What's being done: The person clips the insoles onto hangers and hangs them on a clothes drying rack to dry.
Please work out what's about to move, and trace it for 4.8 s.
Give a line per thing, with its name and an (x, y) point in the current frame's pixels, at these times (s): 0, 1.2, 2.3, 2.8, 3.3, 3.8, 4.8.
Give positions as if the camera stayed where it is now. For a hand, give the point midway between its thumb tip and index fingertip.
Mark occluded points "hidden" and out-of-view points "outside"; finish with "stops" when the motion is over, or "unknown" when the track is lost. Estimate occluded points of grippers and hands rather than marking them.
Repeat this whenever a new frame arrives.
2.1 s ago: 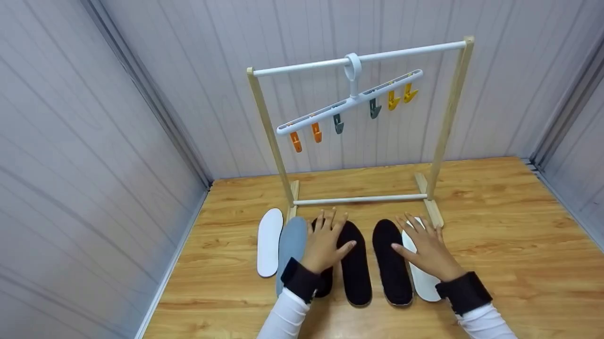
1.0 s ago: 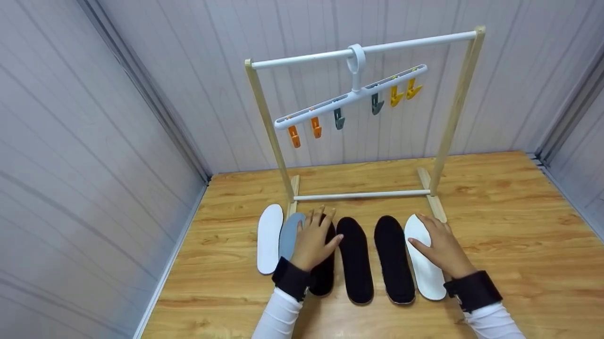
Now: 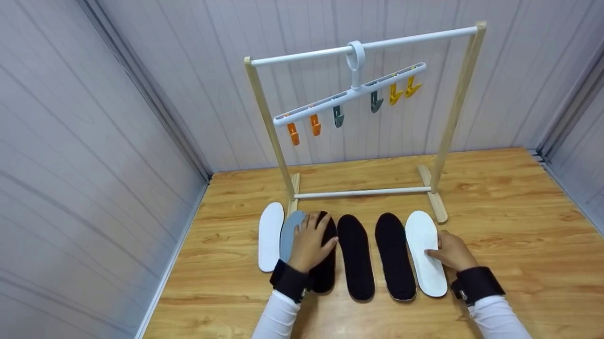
white textured insole: (426, 254) (425, 249) (391, 225) (387, 229) (381, 231) (374, 236) (362, 239)
left hand: (330, 223) (325, 223) (304, 203) (298, 185) (291, 171) (286, 154) (292, 128)
right hand: (428, 246) (429, 243) (397, 224) (392, 228) (388, 230) (380, 234) (369, 238)

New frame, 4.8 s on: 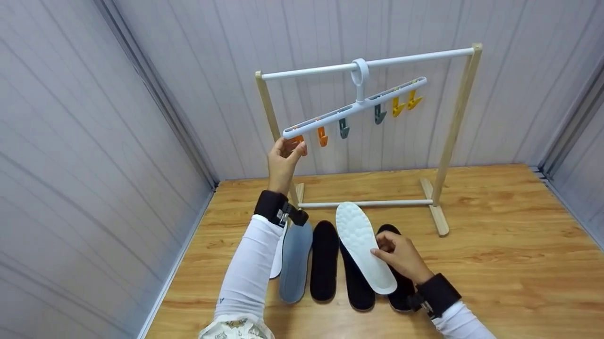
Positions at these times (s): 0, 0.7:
white textured insole: (363, 247) (352, 240)
right hand: (370, 247) (358, 238)

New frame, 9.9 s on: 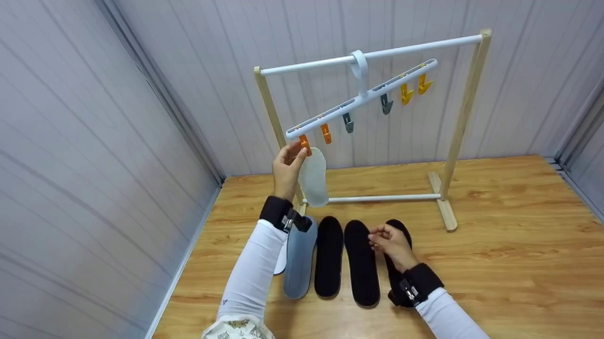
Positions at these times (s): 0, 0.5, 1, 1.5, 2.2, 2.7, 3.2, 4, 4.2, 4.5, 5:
black insole: (399, 263) (399, 263) (399, 263) (402, 265) (401, 264) (400, 264) (398, 263) (394, 260) (390, 254) (384, 244) (380, 237)
left hand: (301, 144) (296, 151) (295, 162) (299, 172) (310, 177) (315, 181) (317, 180) (321, 178) (321, 175) (321, 165) (320, 156)
right hand: (366, 233) (376, 231) (392, 228) (396, 236) (396, 241) (399, 242) (398, 248) (399, 240) (397, 235) (392, 229) (387, 224)

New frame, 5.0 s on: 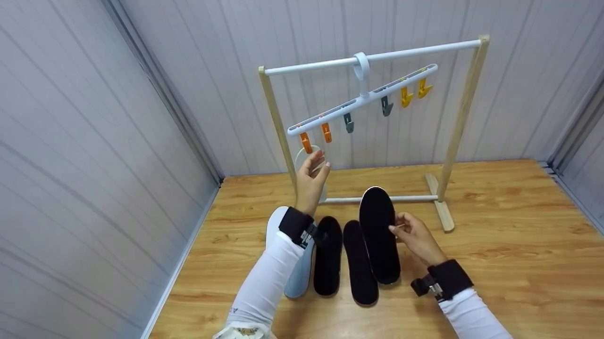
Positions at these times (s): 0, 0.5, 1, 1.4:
left hand: (321, 155) (324, 145) (324, 139) (321, 128)

